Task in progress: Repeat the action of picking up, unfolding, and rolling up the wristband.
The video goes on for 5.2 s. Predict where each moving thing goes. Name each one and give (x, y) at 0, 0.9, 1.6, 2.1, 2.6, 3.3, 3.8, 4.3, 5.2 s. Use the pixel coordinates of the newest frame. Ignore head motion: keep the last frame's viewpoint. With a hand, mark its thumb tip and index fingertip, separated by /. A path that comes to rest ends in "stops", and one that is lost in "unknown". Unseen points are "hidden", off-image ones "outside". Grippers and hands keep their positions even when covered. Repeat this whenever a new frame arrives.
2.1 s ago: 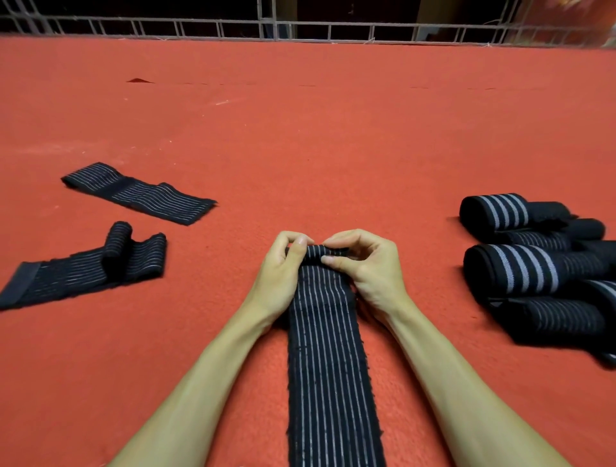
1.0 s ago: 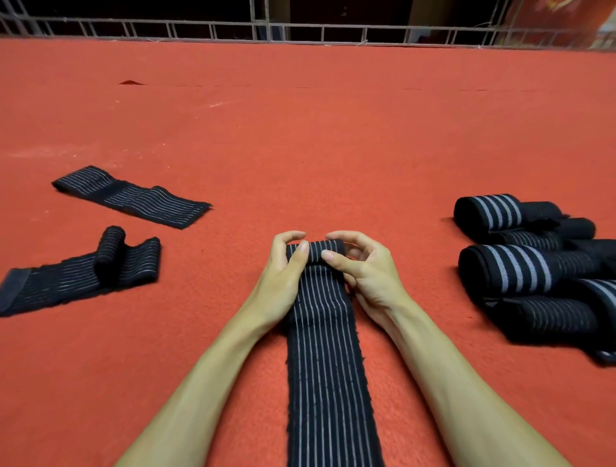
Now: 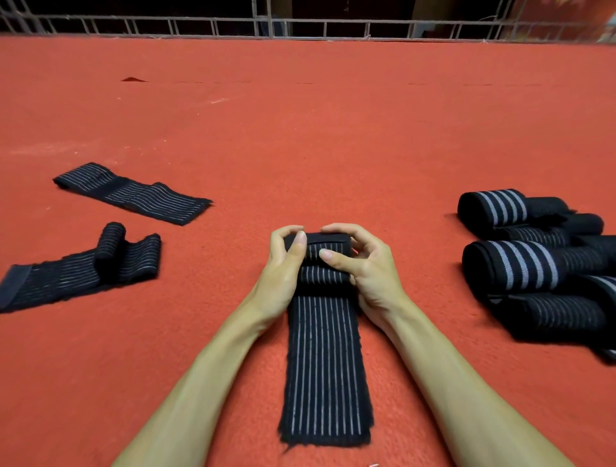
black pinstriped wristband: (324, 332) (321, 312) (307, 282) (302, 282) (316, 295) (308, 264) (314, 253) (316, 245) (451, 207)
left hand: (309, 230)/(309, 228) (316, 257)/(316, 237) (290, 229)/(285, 225) (277, 231)/(273, 220) (314, 242)/(308, 222) (306, 255)/(301, 225) (302, 240)/(300, 220) (309, 259)/(304, 221) (416, 219)/(411, 204)
right hand: (318, 257)/(322, 234) (325, 235)/(318, 240) (309, 245)/(312, 234) (309, 274)/(308, 234) (320, 240)/(316, 240) (329, 227)/(320, 240) (326, 254)/(327, 224) (333, 235)/(325, 234) (494, 187)/(489, 195)

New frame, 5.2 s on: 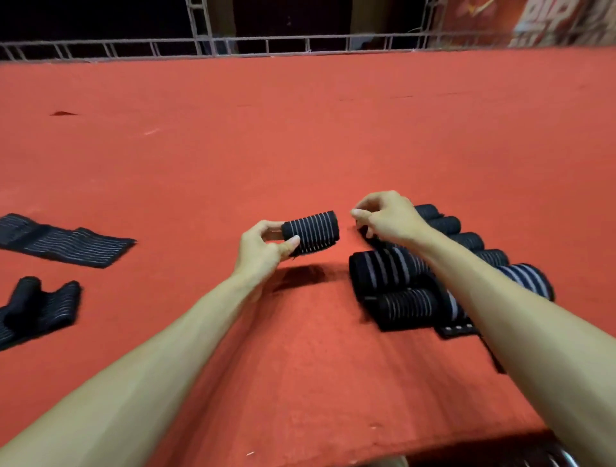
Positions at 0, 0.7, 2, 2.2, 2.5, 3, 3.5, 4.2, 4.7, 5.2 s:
black pinstriped wristband: (312, 233) (353, 246) hidden hidden (356, 246) stops
black pinstriped wristband with gray tab: (34, 311) hidden (20, 322) (53, 323) (146, 322) (201, 332) (178, 338) (95, 374) hidden (266, 390)
left hand: (297, 242)/(291, 230) (331, 243)/(332, 237) outside (14, 335)/(13, 321) (115, 341)/(108, 317) (135, 336)/(130, 337) (114, 328)/(124, 333) outside unknown
right hand: (354, 210)/(352, 216) (378, 222)/(366, 220) (55, 307)/(57, 293) (75, 306)/(69, 299) (159, 308)/(146, 304) (229, 277)/(225, 271) (174, 328)/(190, 337) (83, 165)/(128, 193) unknown

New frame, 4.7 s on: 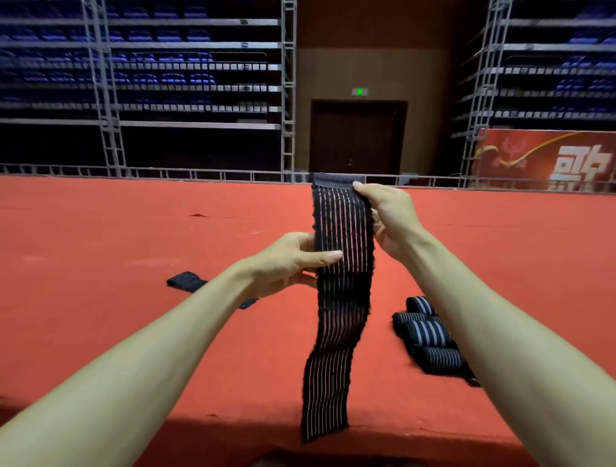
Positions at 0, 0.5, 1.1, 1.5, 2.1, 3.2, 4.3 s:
black pinstriped wristband with gray tab: (342, 303) (358, 366) (345, 392) (352, 392) stops
black pinstriped wristband: (193, 284) (193, 284) (193, 284) (193, 284) (215, 292) (258, 323) (285, 386)
left hand: (341, 255)/(343, 251) (346, 314)/(354, 323) (324, 343)/(321, 334) (299, 326)/(296, 318) (210, 308)/(212, 308) (291, 352)/(279, 351) (239, 308)/(236, 311)
right hand: (352, 187)/(355, 194) (360, 274)/(362, 274) (340, 315)/(344, 315) (333, 309)/(330, 306) (248, 296)/(260, 298) (305, 352)/(321, 352) (268, 323)/(273, 327)

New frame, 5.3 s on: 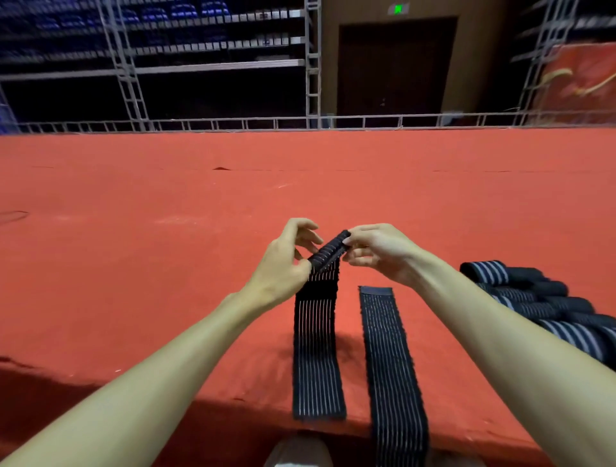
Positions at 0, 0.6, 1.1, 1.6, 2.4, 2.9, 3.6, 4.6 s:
black pinstriped wristband with gray tab: (391, 366) (391, 366) (391, 366) (391, 366) (391, 366) (391, 366) (391, 366) (400, 357)
black pinstriped wristband: (317, 327) (318, 326) (299, 311) (334, 315) (339, 369) (335, 364) (333, 384) (333, 384)
left hand: (305, 259)/(317, 230) (335, 256)/(334, 261) (325, 242)/(325, 247) (331, 286)/(334, 284) (333, 326)/(338, 325) (332, 318)/(318, 325) (377, 322)/(373, 332) (394, 329)/(390, 328)
right hand: (344, 245)/(339, 243) (366, 245)/(360, 235) (347, 252)/(348, 252) (348, 221)/(351, 228) (353, 271)/(356, 271) (344, 285)/(350, 284) (398, 300)/(395, 297) (395, 264)/(400, 267)

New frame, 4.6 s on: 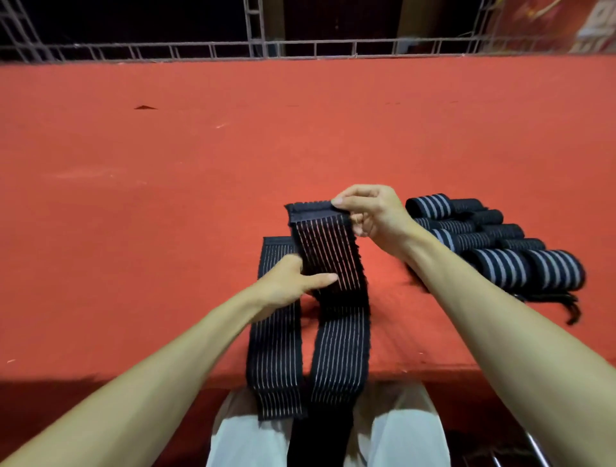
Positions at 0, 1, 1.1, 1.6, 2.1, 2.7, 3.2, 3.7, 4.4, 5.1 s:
black pinstriped wristband with gray tab: (342, 303) (276, 356) (278, 352) (285, 310) (286, 307) (278, 303) (287, 324) (322, 341) (314, 312) (313, 313)
black pinstriped wristband: (275, 337) (275, 337) (275, 337) hidden hidden hidden (246, 369) hidden hidden hidden
left hand: (334, 276)/(331, 275) (252, 267)/(251, 265) (253, 265)/(253, 264) (268, 237)/(268, 237) (269, 237)/(267, 232) (275, 229)/(276, 225) (284, 198)/(297, 207) (301, 231)/(307, 232) (295, 253)/(303, 244) (295, 253)/(299, 248)
right hand: (331, 206)/(337, 208) (287, 263)/(293, 262) (284, 265)/(290, 263) (288, 237)/(292, 237) (289, 239)/(292, 235) (292, 227)/(291, 223) (310, 189)/(318, 185) (325, 222)/(330, 226) (306, 241)/(303, 250) (306, 253)/(309, 247)

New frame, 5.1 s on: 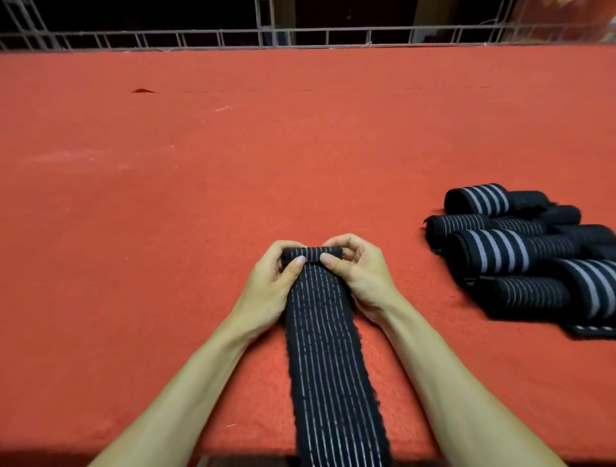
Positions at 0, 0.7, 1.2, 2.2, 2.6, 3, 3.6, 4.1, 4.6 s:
black pinstriped wristband with gray tab: (327, 347) (326, 343) (325, 347) (321, 347) (319, 346) (319, 349) (319, 351) (325, 333) (319, 325)
left hand: (303, 258)/(309, 251) (308, 251)/(308, 242) (300, 259)/(309, 256) (298, 250)/(306, 242) (297, 268)/(304, 236) (295, 244)/(302, 238) (304, 270)/(311, 247) (310, 249)/(310, 248) (305, 276)/(304, 258)
right hand: (318, 258)/(323, 250) (320, 253)/(319, 243) (318, 244)/(313, 252) (316, 259)/(312, 240) (315, 255)/(310, 252) (319, 263)/(316, 241) (326, 243)/(316, 256) (329, 276)/(334, 252) (328, 252)/(318, 254)

